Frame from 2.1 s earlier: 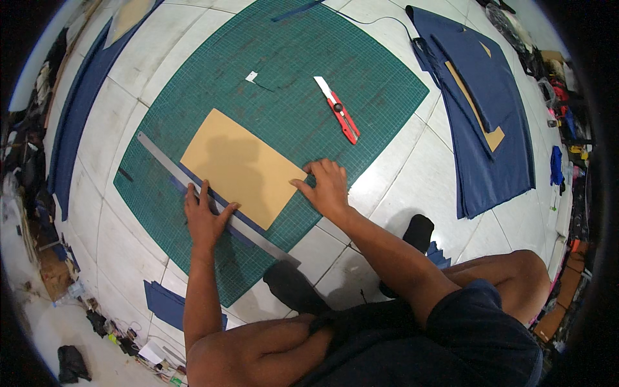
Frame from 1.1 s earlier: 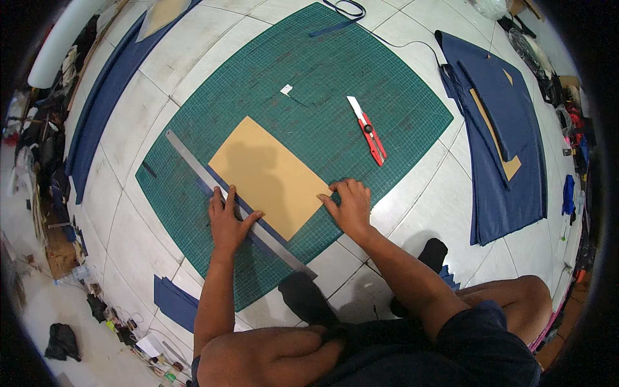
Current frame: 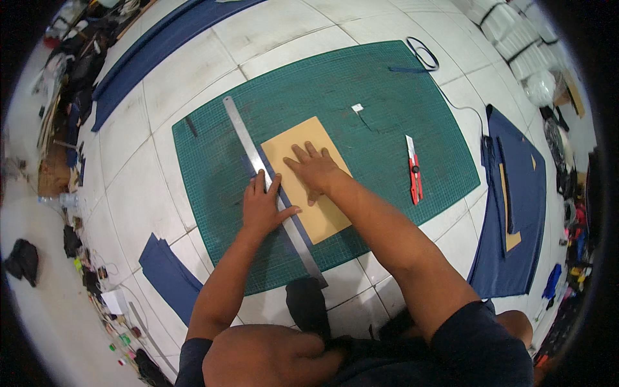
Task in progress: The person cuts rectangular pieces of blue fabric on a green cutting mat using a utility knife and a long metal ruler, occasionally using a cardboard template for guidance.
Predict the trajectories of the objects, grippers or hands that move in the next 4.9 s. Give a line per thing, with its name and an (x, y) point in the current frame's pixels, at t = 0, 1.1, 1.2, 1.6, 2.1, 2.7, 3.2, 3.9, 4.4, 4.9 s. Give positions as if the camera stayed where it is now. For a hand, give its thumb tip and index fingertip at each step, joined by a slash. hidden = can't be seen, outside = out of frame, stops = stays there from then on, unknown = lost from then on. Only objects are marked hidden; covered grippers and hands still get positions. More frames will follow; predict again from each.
wide rectangular cardboard template: (308, 180) (311, 181) (311, 181) (311, 181) (311, 181) (311, 181) (334, 158) stops
red utility knife: (414, 170) (414, 170) (414, 170) (414, 170) (414, 170) (414, 170) (414, 170) (405, 163) (283, 169) (272, 167)
left hand: (298, 212)/(277, 176) (291, 216)/(265, 167) unknown

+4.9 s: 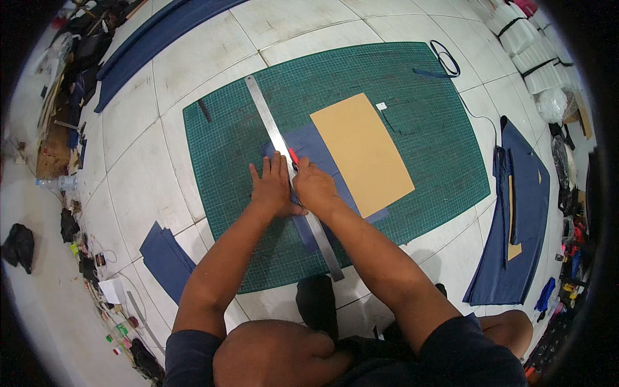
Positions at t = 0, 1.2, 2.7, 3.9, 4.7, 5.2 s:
long metal ruler: (291, 179) (297, 185) (299, 180) (309, 153) (326, 155) (326, 155)
red utility knife: (294, 159) (417, 197) (439, 190) stops
rectangular blue fabric piece: (331, 174) (331, 174) (141, 265) (175, 254) (173, 253) (290, 327)
narrow blue fabric strip: hidden (295, 208) (295, 208) (295, 208) (297, 205) (532, 268)
left hand: (302, 215)/(281, 157) (305, 180)/(276, 139) (118, 263)/(119, 259) (165, 265)/(170, 265) (165, 264)/(167, 256) (295, 226)/(295, 214)
right hand: (300, 178)/(306, 168) (405, 212)/(416, 209) (346, 215)/(347, 197) (341, 224)/(351, 208) (325, 240)/(326, 229) (536, 285)/(528, 282)

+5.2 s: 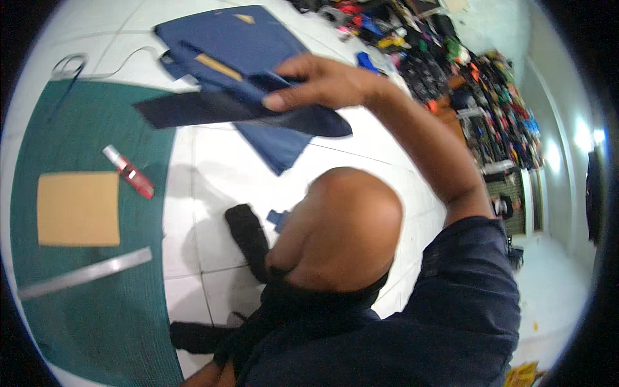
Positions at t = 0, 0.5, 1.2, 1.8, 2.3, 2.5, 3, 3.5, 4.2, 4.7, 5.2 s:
rectangular blue fabric piece: (215, 372) outside outside outside outside outside hidden hidden hidden hidden hidden
narrow blue fabric strip: (237, 109) (340, 226) hidden hidden hidden hidden hidden hidden hidden hidden hidden
left hand: (128, 327)/(122, 316) (97, 301)/(91, 289) unknown
right hand: (269, 110)/(271, 112) (350, 230)/(360, 214) (208, 163)/(200, 157) (121, 258)/(112, 263) (120, 258)/(108, 264) (117, 334)/(108, 335) (187, 377)/(175, 376) (165, 382)/(148, 364) (185, 372)/(168, 357) (180, 375)/(168, 368) (165, 379)/(149, 380)

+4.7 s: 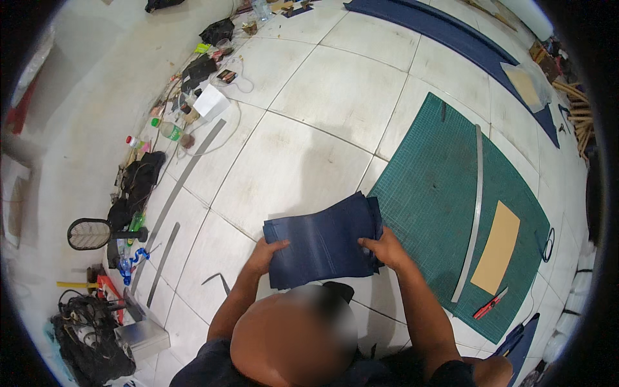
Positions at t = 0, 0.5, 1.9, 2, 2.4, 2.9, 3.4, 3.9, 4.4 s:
wide rectangular cardboard template: (497, 248) (497, 248) (497, 248) (497, 248) (497, 248) (507, 245) (491, 249) (491, 243) (333, 179)
stack of blue fabric rectangles: (322, 240) (334, 208) (336, 204) (335, 200) (273, 192) (192, 209) (183, 215) stops
left hand: (287, 240)/(287, 234) (285, 218)/(281, 205) (298, 208)/(297, 199) (299, 206)/(297, 196) (231, 210)/(229, 201) (183, 239)/(184, 237) (158, 238)/(145, 240) (311, 208)/(312, 201) (293, 179)/(296, 168)
right hand: (359, 239)/(363, 228) (376, 227)/(382, 208) (377, 208)/(380, 194) (376, 202)/(381, 192) (412, 187)/(419, 177) (491, 263)/(508, 263) (484, 269)/(492, 276) (497, 263)/(505, 266) (356, 223)/(359, 209)

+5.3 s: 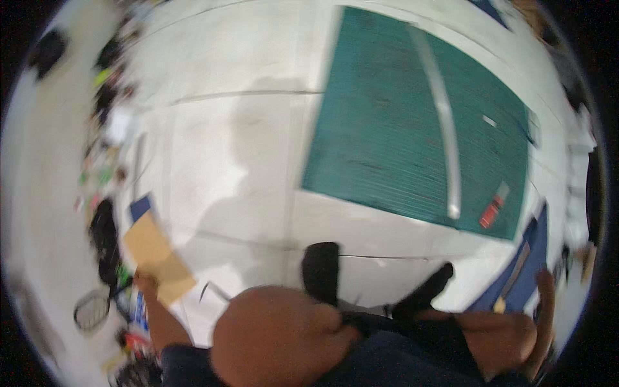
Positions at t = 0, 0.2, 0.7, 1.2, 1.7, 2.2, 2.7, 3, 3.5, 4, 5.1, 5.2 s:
long metal ruler: (445, 116) (445, 116) (445, 116) (445, 116) (445, 116) (445, 116) (445, 116) (445, 116) (445, 116) (445, 116) (510, 133) (512, 146)
wide rectangular cardboard template: (160, 259) (142, 251) hidden hidden hidden hidden hidden hidden hidden (287, 291) stops
large folded blue fabric sheet: (524, 266) (524, 266) (524, 266) (524, 266) (523, 277) (526, 276) (523, 268) (542, 283) (575, 177) (420, 140) (333, 108) (321, 109)
long rectangular cardboard template: (515, 274) (515, 274) (515, 274) (515, 274) (510, 275) (512, 274) (519, 269) (550, 285) (590, 201) (428, 126) (398, 116) (398, 116)
left hand: (228, 283)/(242, 243) (126, 226)/(119, 218) (174, 190)/(169, 181) (381, 50)/(387, 42) (363, 109)/(364, 98) (357, 108)/(353, 98) (367, 114)/(366, 105) (384, 110)/(382, 107) unknown
right hand: (533, 255)/(537, 253) (520, 251)/(525, 250) (505, 258)/(508, 255) (497, 288)/(501, 290) (505, 281)/(506, 281) (493, 287)/(510, 279) (505, 290)/(507, 287) (534, 317)/(540, 311) unknown

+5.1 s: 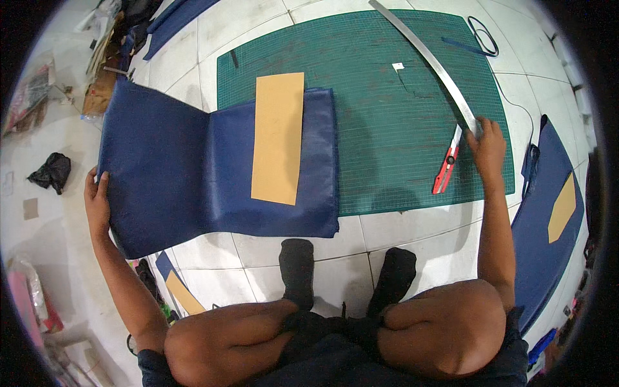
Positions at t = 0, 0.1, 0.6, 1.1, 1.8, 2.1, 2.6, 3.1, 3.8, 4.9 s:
long metal ruler: (435, 64) (445, 78) stops
large folded blue fabric sheet: (215, 169) (215, 171) (214, 174) (242, 153) (300, 143) (299, 138) (311, 130) (311, 129) (312, 145) (315, 146)
long rectangular cardboard template: (278, 138) (278, 138) (278, 138) (314, 112) (367, 122) (364, 122) (341, 124) (339, 120) (336, 115) (336, 115)
left hand: (104, 173)/(105, 167) (102, 180)/(101, 175) (107, 192)/(108, 188) (92, 175)/(95, 167) (239, 133)/(232, 117) (286, 93)/(285, 79) (264, 95)/(259, 92) (264, 91)/(258, 91) (260, 86)/(256, 84) (263, 84)/(257, 77)
right hand: (469, 129)/(479, 119) (434, 126)/(444, 117) (311, 162)/(326, 147) (370, 126)/(374, 123) (398, 141)/(412, 123) (403, 147)/(411, 140) (380, 156)/(390, 149) (383, 169)/(394, 169) (383, 211)/(395, 205) (400, 200)/(405, 193)

